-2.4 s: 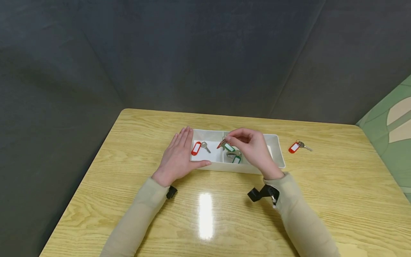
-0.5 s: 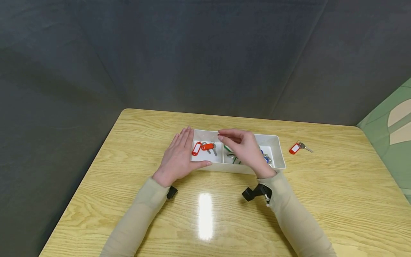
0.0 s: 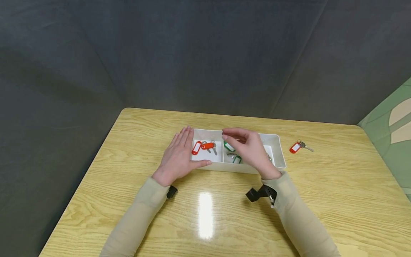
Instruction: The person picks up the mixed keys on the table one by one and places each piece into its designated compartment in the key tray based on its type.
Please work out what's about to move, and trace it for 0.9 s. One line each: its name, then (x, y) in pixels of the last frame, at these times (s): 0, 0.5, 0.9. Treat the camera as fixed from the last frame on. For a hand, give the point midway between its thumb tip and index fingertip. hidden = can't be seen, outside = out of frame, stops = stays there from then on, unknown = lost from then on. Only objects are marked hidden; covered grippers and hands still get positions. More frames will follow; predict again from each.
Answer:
right hand: (227, 134) (235, 136) (241, 136)

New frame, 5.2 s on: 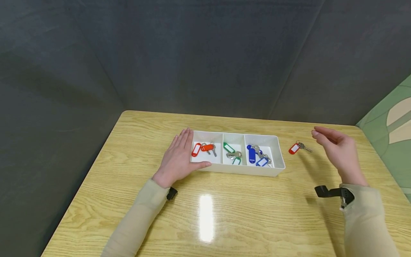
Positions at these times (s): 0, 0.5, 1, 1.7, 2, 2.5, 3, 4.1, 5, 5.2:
right hand: (319, 131) (316, 131) (313, 134) (307, 141) (306, 142) (305, 144) (303, 145) (304, 147) stops

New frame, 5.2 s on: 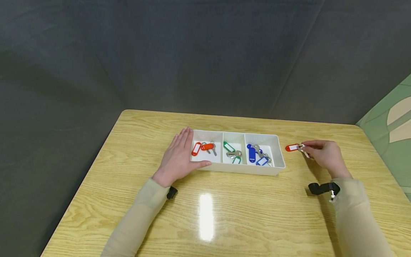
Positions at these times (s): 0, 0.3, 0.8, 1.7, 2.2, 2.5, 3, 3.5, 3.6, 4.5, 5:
keys with red tag: (298, 148) (298, 148) (298, 148) (302, 146) (302, 143) (301, 141) (300, 139) (299, 137) (299, 136) (294, 133) (289, 131)
right hand: (306, 146) (306, 146) (309, 145) (313, 139) (314, 137) (313, 137) (312, 134) (311, 133) (311, 132) (306, 128) (302, 127)

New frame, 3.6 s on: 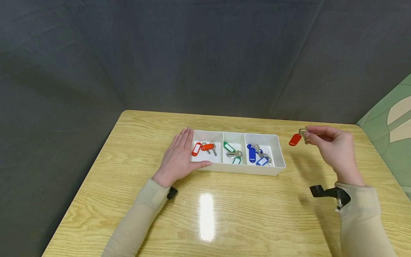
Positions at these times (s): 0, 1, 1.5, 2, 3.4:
keys with red tag: (299, 136) (294, 133) (289, 131) (283, 131) (262, 134)
right hand: (311, 132) (306, 128) (302, 127) (297, 126) (274, 129)

